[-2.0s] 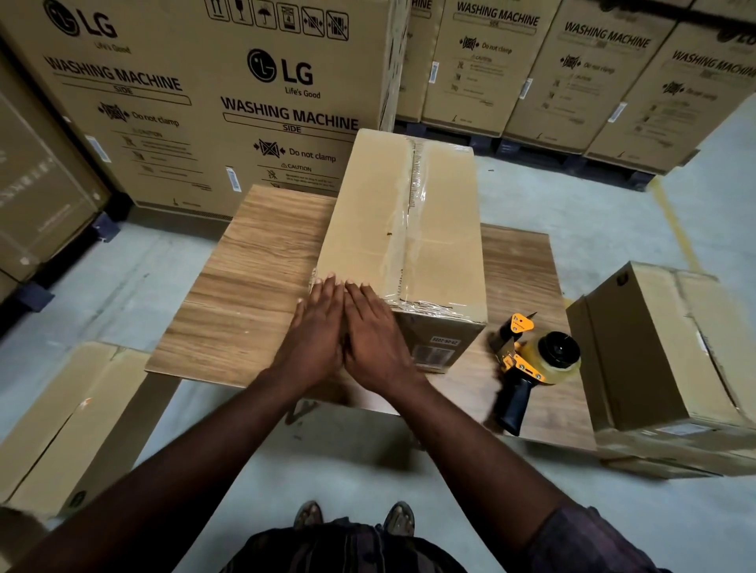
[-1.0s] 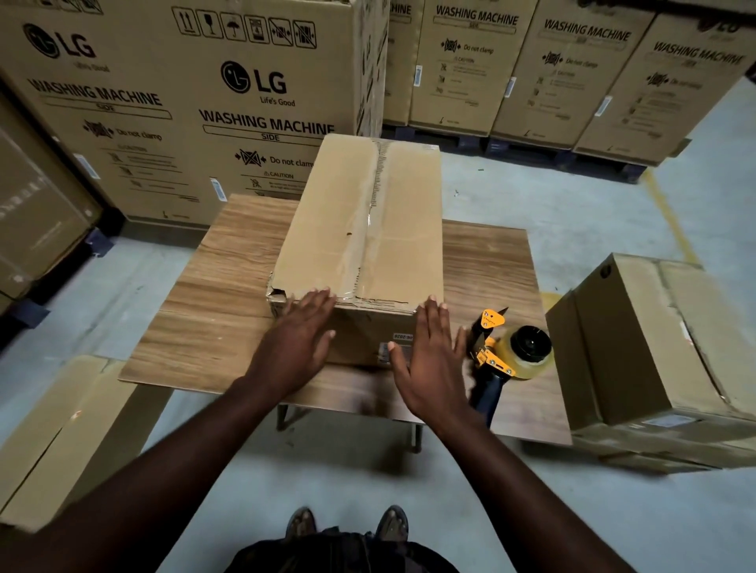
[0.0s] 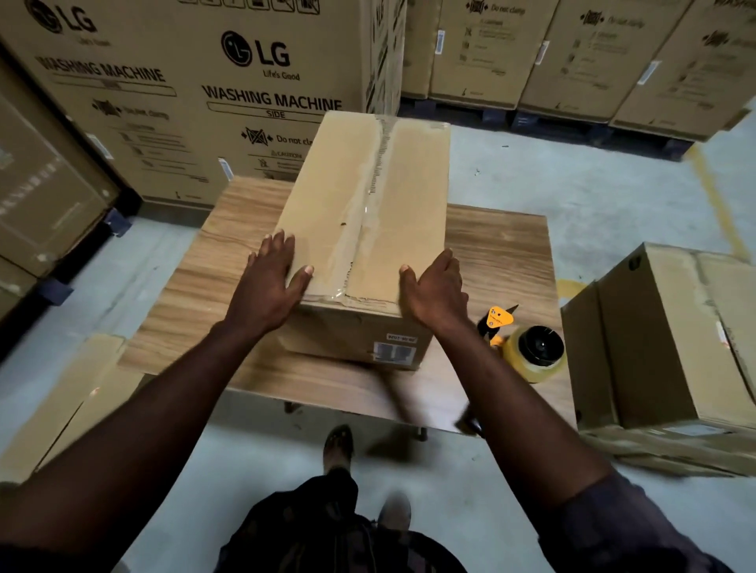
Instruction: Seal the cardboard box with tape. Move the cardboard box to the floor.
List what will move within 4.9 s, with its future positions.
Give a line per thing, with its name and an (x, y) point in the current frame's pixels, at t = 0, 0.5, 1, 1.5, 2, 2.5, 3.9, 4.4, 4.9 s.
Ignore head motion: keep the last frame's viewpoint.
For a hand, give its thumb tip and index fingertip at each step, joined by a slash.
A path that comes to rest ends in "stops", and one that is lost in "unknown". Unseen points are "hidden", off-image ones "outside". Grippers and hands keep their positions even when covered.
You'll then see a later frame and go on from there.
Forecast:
cardboard box with torn corner: (364, 230) (364, 226) (368, 222) (375, 213) (437, 222) (515, 282) outside outside outside
left hand: (306, 267)/(289, 235) (317, 184)/(294, 180) (323, 179)/(328, 183) (328, 164)/(335, 171) (382, 144)/(389, 156) (454, 194)/(461, 206) outside outside outside
right hand: (406, 265)/(450, 248) (421, 187)/(443, 201) (421, 182)/(422, 199) (437, 173)/(426, 192) (524, 157)/(511, 178) (633, 209)/(599, 224) outside outside outside

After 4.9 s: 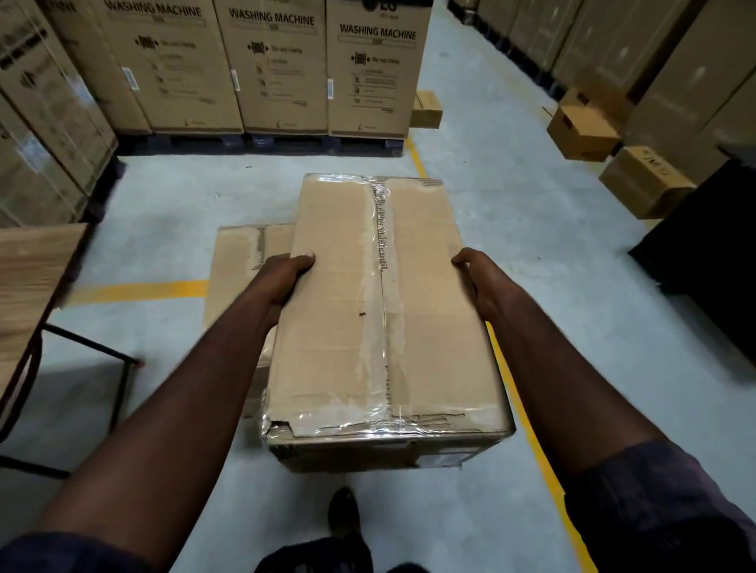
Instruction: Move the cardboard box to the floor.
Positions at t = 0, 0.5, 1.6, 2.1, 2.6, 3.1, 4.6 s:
cardboard box with torn corner: (384, 317) (432, 255) (391, 243) (376, 257) (371, 255) (371, 257) (348, 307)
left hand: (315, 258)/(320, 264) (368, 228)/(367, 226) (339, 253)/(331, 247) (337, 271)/(319, 269) (337, 278)/(314, 270) (344, 295)/(325, 286) (150, 508)/(112, 498)
right hand: (453, 263)/(441, 271) (477, 225)/(472, 233) (413, 249)/(416, 259) (399, 263)/(404, 270) (394, 265)/(400, 274) (393, 269)/(403, 277) (170, 450)/(181, 431)

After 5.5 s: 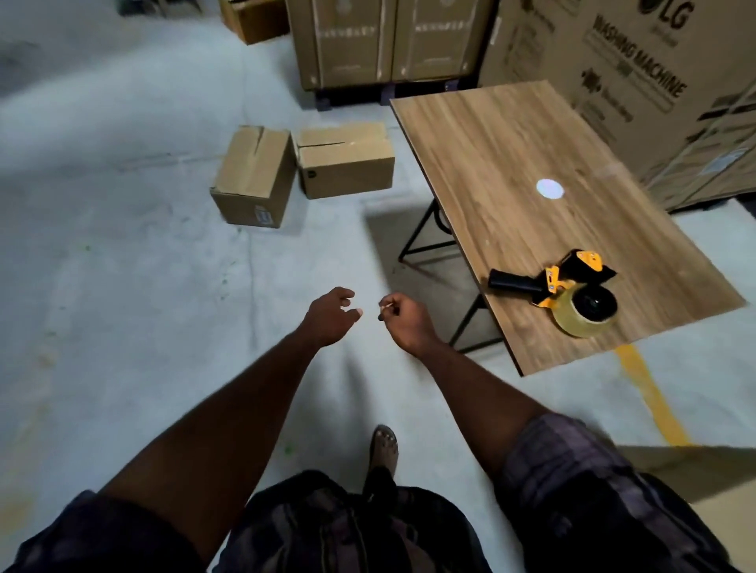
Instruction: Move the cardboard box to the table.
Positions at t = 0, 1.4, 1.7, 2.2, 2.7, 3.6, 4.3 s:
cardboard box with creased flaps: (254, 177) (254, 177) (254, 177) (254, 177) (254, 177) (262, 173) (248, 113)
left hand: (360, 312)/(352, 298) (176, 93)/(177, 95) (175, 68)/(174, 72) (187, 87)/(186, 92) (222, 142)/(218, 145) (239, 150)/(237, 153) (217, 82)/(215, 90)
right hand: (389, 312)/(379, 309) (217, 95)/(218, 97) (215, 71)/(219, 74) (232, 82)/(241, 88) (259, 143)/(275, 151) (267, 157)/(277, 162) (256, 91)/(261, 97)

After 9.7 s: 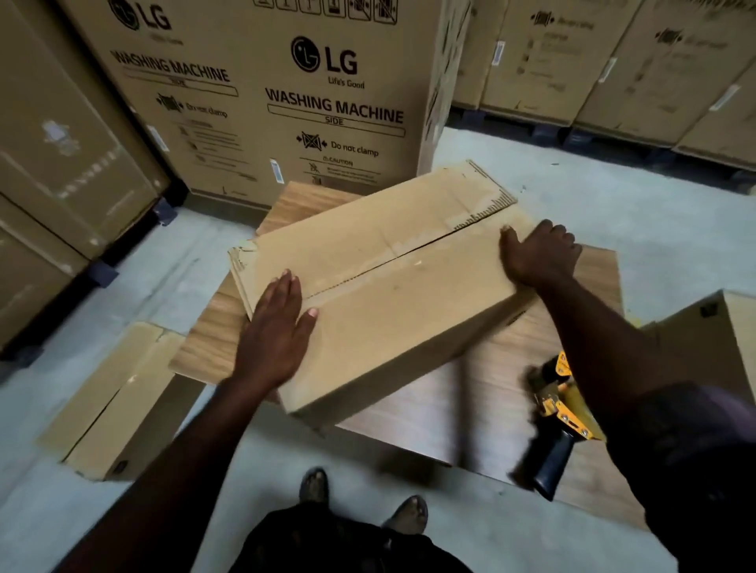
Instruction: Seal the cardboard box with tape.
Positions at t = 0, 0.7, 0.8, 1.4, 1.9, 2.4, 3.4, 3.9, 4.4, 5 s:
cardboard box with creased flaps: (387, 289) (391, 274) (398, 276) (400, 275) (404, 279) (423, 302) (432, 310) stops
orange and black tape dispenser: (560, 416) (560, 416) (560, 416) (560, 416) (621, 390) (700, 182) (379, 196) (373, 211) (363, 232) (361, 231)
left hand: (311, 306)/(293, 276) (317, 227)/(322, 203) (322, 223)/(329, 200) (338, 222)/(335, 200) (347, 238)/(337, 209) (368, 259)/(351, 231) (330, 234)/(329, 234) (274, 220)/(274, 207) (289, 238)/(290, 234) (314, 256)/(301, 217)
right hand: (506, 228)/(545, 233) (519, 292)/(581, 307) (522, 301)/(585, 317) (586, 429)/(576, 447) (587, 400)/(592, 413) (624, 238)/(628, 244) (392, 234)/(411, 232) (383, 244)/(394, 241) (383, 253)/(396, 241) (387, 260)/(405, 258)

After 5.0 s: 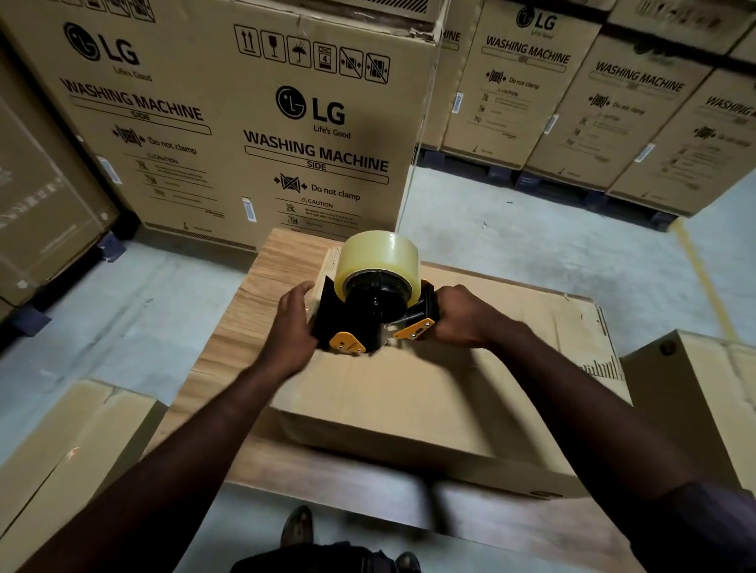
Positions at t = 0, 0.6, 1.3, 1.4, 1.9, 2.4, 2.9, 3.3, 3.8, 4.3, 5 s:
cardboard box with creased flaps: (449, 378) (453, 375) (450, 374) (445, 374) (447, 372) (428, 364) (430, 366) (422, 364) stops
orange and black tape dispenser: (376, 298) (454, 314) (541, 330) (536, 327) (604, 343) (635, 350) (674, 360) (667, 357) (705, 385) (652, 382) (618, 435)
left hand: (327, 326)/(312, 284) (388, 352)/(385, 313) (417, 358)/(399, 318) (456, 366)/(436, 328) (508, 393)/(491, 345) (589, 405)/(563, 391) (586, 405)/(579, 360) (619, 410)/(613, 371) stops
right hand: (413, 334)/(432, 332) (489, 346)/(505, 342) (573, 366)/(595, 369) (572, 363)/(590, 367) (637, 380)/(667, 392) (663, 391)/(675, 399) (701, 401)/(730, 413) (689, 401)/(709, 406) (739, 420)/outside (675, 420)/(693, 434) (585, 448)/(578, 469)

